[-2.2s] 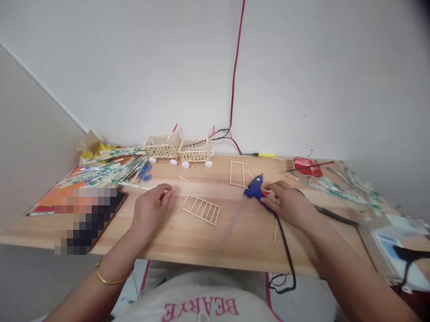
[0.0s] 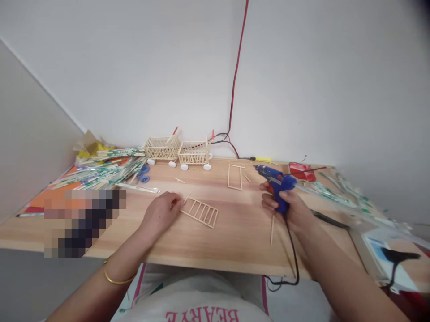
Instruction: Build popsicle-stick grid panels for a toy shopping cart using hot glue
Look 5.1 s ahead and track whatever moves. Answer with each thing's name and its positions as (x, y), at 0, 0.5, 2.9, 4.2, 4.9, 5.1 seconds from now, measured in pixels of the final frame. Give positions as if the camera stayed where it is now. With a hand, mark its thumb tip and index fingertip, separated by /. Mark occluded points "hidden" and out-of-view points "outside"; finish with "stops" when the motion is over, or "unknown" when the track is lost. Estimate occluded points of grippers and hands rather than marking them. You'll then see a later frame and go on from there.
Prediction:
blue hot glue gun: (277, 182) (234, 198) (239, 207) (238, 206) (240, 207) (241, 207)
short wooden stick: hidden hidden (185, 188) (190, 187) (193, 187) (194, 187)
left hand: (182, 200)/(182, 204) (193, 203)/(190, 209) (187, 186)/(184, 187) (190, 184)/(190, 188) (193, 183)/(192, 187) (194, 183)/(194, 188)
right hand: (273, 190)/(263, 188) (229, 209)/(229, 211) (233, 221)/(234, 226) (227, 219)/(233, 222) (230, 219)/(238, 222) (231, 218)/(238, 221)

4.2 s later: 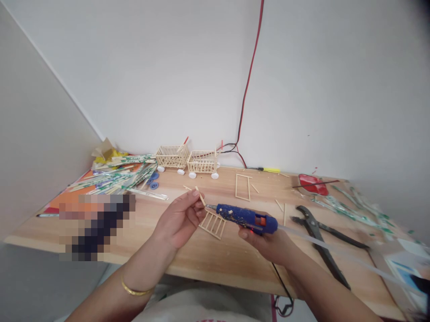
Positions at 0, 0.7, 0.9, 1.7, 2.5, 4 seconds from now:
blue hot glue gun: (247, 218) (250, 220) (250, 220) (272, 209) (277, 211) (277, 211)
ladder-like wooden stick grid panel: (211, 224) (211, 224) (211, 224) (211, 224) (211, 224) (200, 219)
short wooden stick: (201, 197) (204, 197) (205, 197) (206, 200) (209, 226) (195, 218)
left hand: (201, 193)/(200, 198) (203, 193)/(202, 197) (205, 193)/(204, 197) (207, 198)/(197, 194) (210, 221)/(202, 224) (190, 226)/(195, 224)
right hand: (238, 231)/(243, 235) (240, 231)/(248, 235) (241, 231)/(248, 234) (278, 218)/(280, 208) (213, 231)/(210, 231) (197, 219)/(202, 220)

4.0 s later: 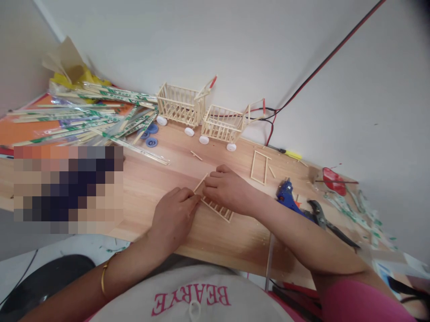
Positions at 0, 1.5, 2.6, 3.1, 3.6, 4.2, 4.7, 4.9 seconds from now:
ladder-like wooden stick grid panel: (216, 202) (223, 202) (269, 217) (269, 218) (265, 215) (259, 214) (265, 216) (266, 215)
short wooden stick: (204, 194) (210, 191) hidden (232, 196) (232, 194) hidden hidden hidden
left hand: (197, 202)/(202, 200) (198, 189)/(193, 176) (246, 199)/(240, 189) (245, 198)/(237, 193) (243, 197)/(236, 191) (240, 195)/(234, 191) (243, 195)/(237, 192) (244, 197)/(237, 192)
right hand: (206, 196)/(211, 197) (226, 192)/(227, 191) (253, 198)/(253, 199) (256, 199)/(250, 199) (253, 199)/(247, 199) (248, 196)/(243, 195) stops

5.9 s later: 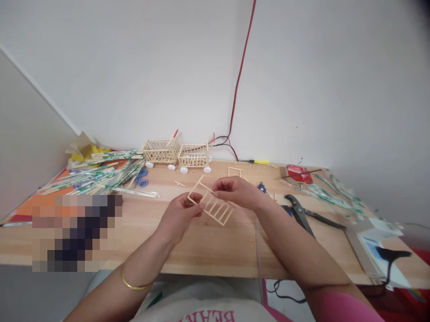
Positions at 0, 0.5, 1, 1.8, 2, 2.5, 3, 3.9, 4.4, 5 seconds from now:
ladder-like wooden stick grid panel: (212, 205) (215, 207) (217, 195) (215, 204) (214, 204) (216, 199) (217, 210) (217, 215) stops
short wooden stick: (204, 198) (205, 200) (210, 191) (205, 198) (204, 198) (207, 193) (210, 207) hidden hidden (209, 210)
left hand: (207, 206)/(203, 200) (206, 209)/(204, 196) (198, 203)/(194, 191) (207, 206)/(200, 193) (205, 205)/(199, 194) (181, 195)/(182, 198) unknown
right hand: (213, 194)/(213, 196) (214, 194)/(214, 196) (219, 189)/(218, 190) (214, 194)/(215, 195) (214, 194)/(215, 195) (217, 191)/(217, 193) (220, 202)/(218, 204) (210, 212)/(206, 215) (209, 212)/(206, 215) (229, 198)/(222, 200)

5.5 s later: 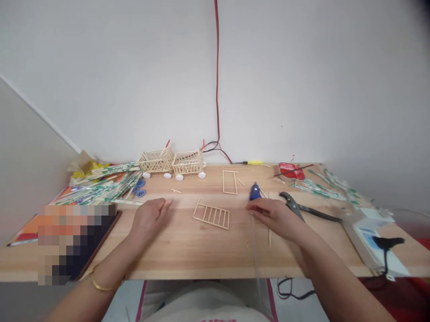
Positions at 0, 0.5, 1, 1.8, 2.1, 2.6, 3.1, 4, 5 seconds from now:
blue hot glue gun: (255, 193) (266, 198) (259, 192) (224, 219) (224, 219) (223, 218) (236, 212) (229, 224) (245, 213)
short wooden stick: (176, 191) (181, 194) (188, 198) (195, 203) (193, 203) (194, 203) (189, 202) (187, 200) (193, 198)
left hand: (170, 202)/(164, 215) (179, 190)/(176, 192) (191, 198)/(191, 195) (197, 206)/(193, 205) (194, 205)/(192, 205) (194, 205)/(192, 206) (191, 203)/(190, 203) (188, 198)/(187, 202) (194, 196)/(192, 203)
right hand: (252, 211)/(247, 213) (278, 211)/(273, 209) (266, 202)/(263, 194) (220, 230)/(229, 231) (220, 228)/(229, 230) (220, 228)/(229, 231) (228, 221)/(234, 224) (221, 233)/(231, 234) (235, 221)/(244, 220)

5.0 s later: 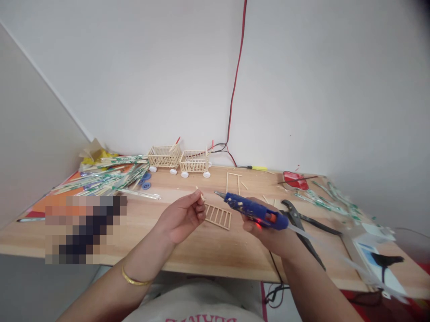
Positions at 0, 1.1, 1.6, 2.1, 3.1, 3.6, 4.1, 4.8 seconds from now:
blue hot glue gun: (255, 211) (242, 206) (241, 205) (239, 209) (248, 200) (252, 196) stops
short wooden stick: (200, 194) (198, 192) (201, 195) (202, 195) (198, 196) (199, 210) hidden hidden
left hand: (202, 192)/(200, 199) (200, 195)/(198, 198) (201, 197)/(202, 198) (199, 194)/(201, 194) (200, 196)/(201, 198) (201, 204)/(200, 208) (190, 211)/(195, 209) (195, 223)/(200, 221)
right hand: (241, 220)/(249, 221) (231, 219)/(222, 210) (230, 215)/(225, 211) (229, 219)/(231, 213) (236, 199)/(231, 200) (204, 210)/(200, 212) (210, 199)/(209, 201) (200, 210)/(202, 211)

